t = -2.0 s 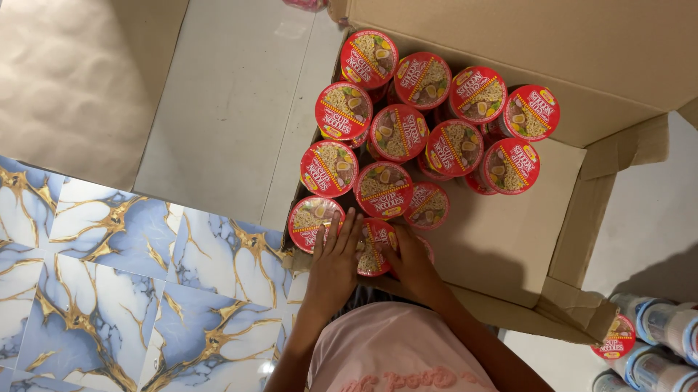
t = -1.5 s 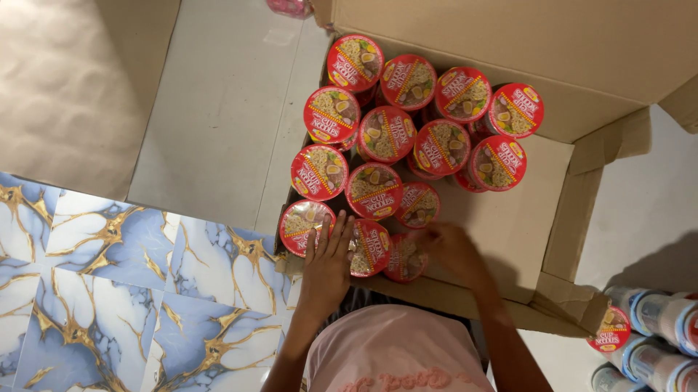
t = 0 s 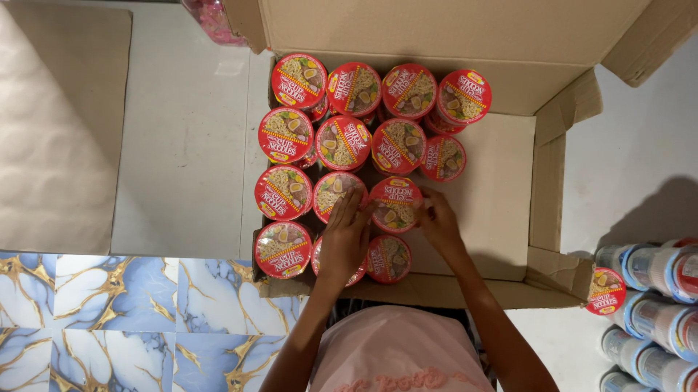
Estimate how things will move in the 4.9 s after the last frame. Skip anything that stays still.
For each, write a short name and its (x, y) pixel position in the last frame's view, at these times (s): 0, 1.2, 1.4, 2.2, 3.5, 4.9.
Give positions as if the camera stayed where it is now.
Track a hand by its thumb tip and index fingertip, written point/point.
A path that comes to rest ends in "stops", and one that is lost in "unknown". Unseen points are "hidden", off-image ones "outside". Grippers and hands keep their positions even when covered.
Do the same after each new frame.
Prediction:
red noodle cup: (443, 158) (451, 250) (425, 269) (397, 271) (397, 250) (397, 250)
left hand: (369, 221)/(375, 199) (368, 222)/(376, 199) (368, 221)/(375, 199) (398, 240)/(389, 202) (406, 240)/(401, 201) outside
right hand: (412, 205)/(419, 188) (461, 249)/(462, 227) (440, 265)/(436, 241) (404, 267)/(400, 254) (451, 284)/(465, 272) outside

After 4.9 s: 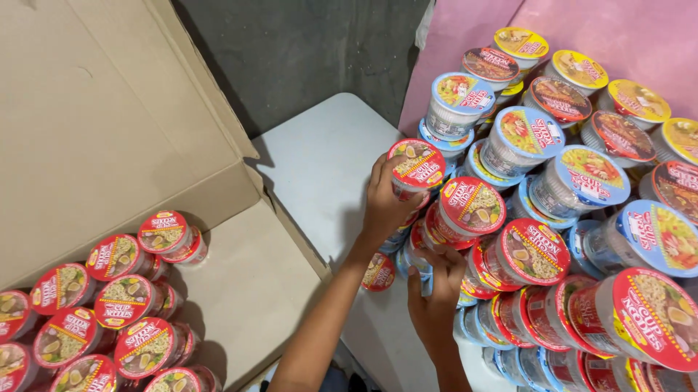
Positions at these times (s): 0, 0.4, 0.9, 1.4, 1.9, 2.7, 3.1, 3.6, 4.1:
red noodle cup: (416, 167) (361, 206) (309, 242) (247, 270) (250, 315) (237, 307) (227, 308) (221, 314) (225, 308)
red noodle cup: (470, 207) (470, 207) (450, 198) (400, 213) (280, 267) (272, 271) stops
left hand: (425, 195)/(404, 157) (379, 231)/(342, 197) (335, 265)/(296, 232) (277, 287)/(233, 256) (277, 332)/(257, 303) (255, 328)/(222, 293) (239, 326)/(210, 295) (242, 332)/(225, 305) (174, 311)/(146, 296)
right hand: (415, 269)/(421, 251) (415, 257)/(429, 236) (426, 216)/(450, 182) (384, 233)/(409, 198) (280, 289)/(281, 248) (283, 300)/(279, 302) (270, 307)/(264, 311) (268, 318)/(277, 305) (251, 309)/(253, 302)

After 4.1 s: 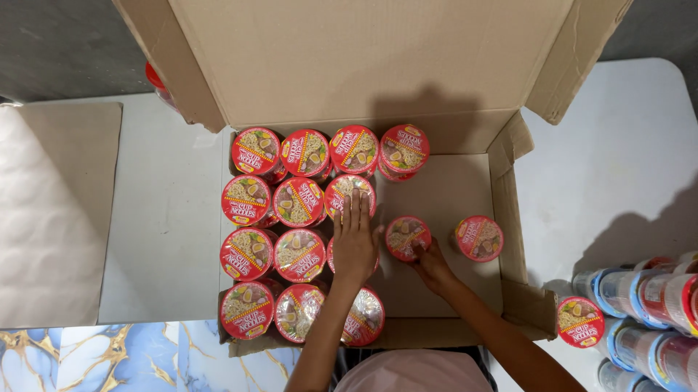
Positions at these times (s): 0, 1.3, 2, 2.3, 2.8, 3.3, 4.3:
red noodle cup: (408, 237) (399, 206) stops
red noodle cup: (478, 238) (478, 238) (479, 241) (462, 244) (426, 250) (403, 248) (397, 256)
left hand: (381, 225)/(363, 196) (384, 227)/(363, 196) (382, 226)/(364, 196) (383, 224)/(364, 194) (383, 224)/(364, 193) (382, 225)/(364, 194) (487, 277)/(487, 244)
right hand: (415, 241)/(415, 233) (404, 208)/(402, 201) (489, 241)/(509, 217) (466, 241)/(473, 224) (429, 248)/(435, 230) (401, 247)/(413, 229) (526, 294)/(535, 273)

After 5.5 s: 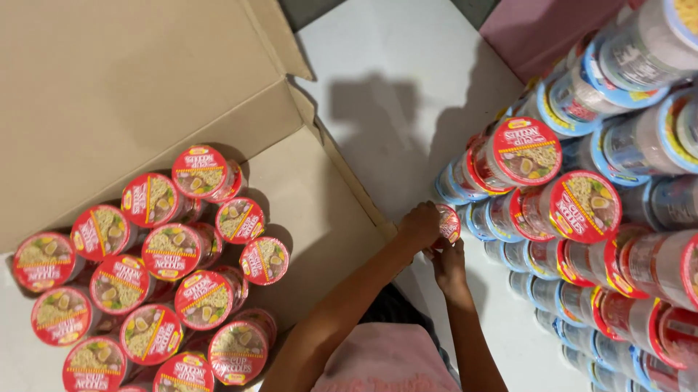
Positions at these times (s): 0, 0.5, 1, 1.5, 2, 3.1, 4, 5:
red noodle cup: (264, 260) (264, 260) (264, 260) (264, 260) (264, 260) (264, 260) (264, 242) (177, 163)
red noodle cup: (443, 226) (434, 215) (330, 237) (314, 281) (252, 231) (218, 222) (229, 220) (229, 220)
left hand: (436, 225)/(427, 209) (417, 226)/(407, 198) (322, 254)/(302, 234) (303, 286)/(289, 274) (230, 282)/(216, 258) (234, 261)/(220, 234) (198, 290)/(183, 267) (198, 204)/(168, 169)
right hand: (446, 237)/(442, 230) (431, 234)/(445, 213) (349, 233)/(346, 210) (330, 268)/(323, 254) (266, 224)/(268, 213) (265, 204)/(268, 197) (283, 234)/(292, 221) (210, 172)/(206, 148)

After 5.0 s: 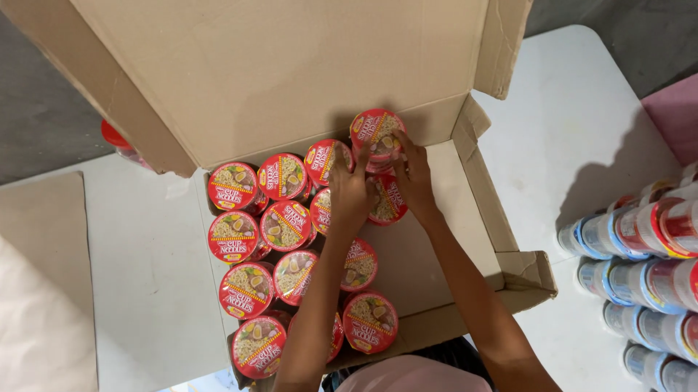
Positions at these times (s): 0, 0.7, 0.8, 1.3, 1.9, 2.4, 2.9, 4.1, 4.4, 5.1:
red noodle cup: outside outside outside outside outside outside (645, 228) (341, 209) (331, 177) (334, 154)
left hand: (368, 178)/(366, 139) (419, 216)/(414, 185) (440, 223)/(445, 199) (616, 276)/(637, 258) (667, 199)/(643, 160) (656, 207)/(650, 166) (607, 214)/(594, 208) (346, 226)/(318, 205) (339, 204)/(308, 185) (325, 173)/(317, 155)
right hand: (393, 152)/(396, 131) (452, 221)/(453, 203) (475, 239)/(474, 224) (664, 305)/(669, 287) (648, 257)/outside (655, 247)/outside (598, 243)/(690, 220) (351, 233)/(360, 211) (355, 223)/(348, 193) (352, 216)/(344, 173)

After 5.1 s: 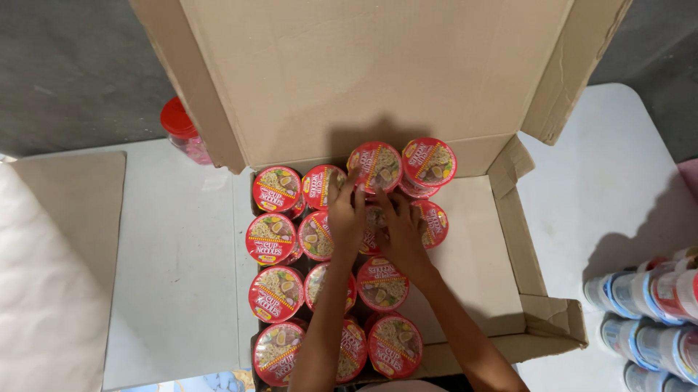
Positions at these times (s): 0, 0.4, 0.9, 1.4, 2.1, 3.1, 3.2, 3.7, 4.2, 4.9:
red noodle cup: outside outside outside outside outside outside outside outside outside (453, 288)
red noodle cup: outside outside outside outside outside outside outside outside outside (506, 300)
left hand: (362, 186)/(356, 166) (363, 184)/(359, 165) (503, 270)/(513, 251) (655, 335)/(676, 323) outside outside outside outside outside (467, 297)/(416, 259)
right hand: (381, 234)/(380, 189) (383, 231)/(385, 192) (507, 285)/(509, 271) (695, 382)/outside outside outside outside outside outside (496, 331)/(535, 277)

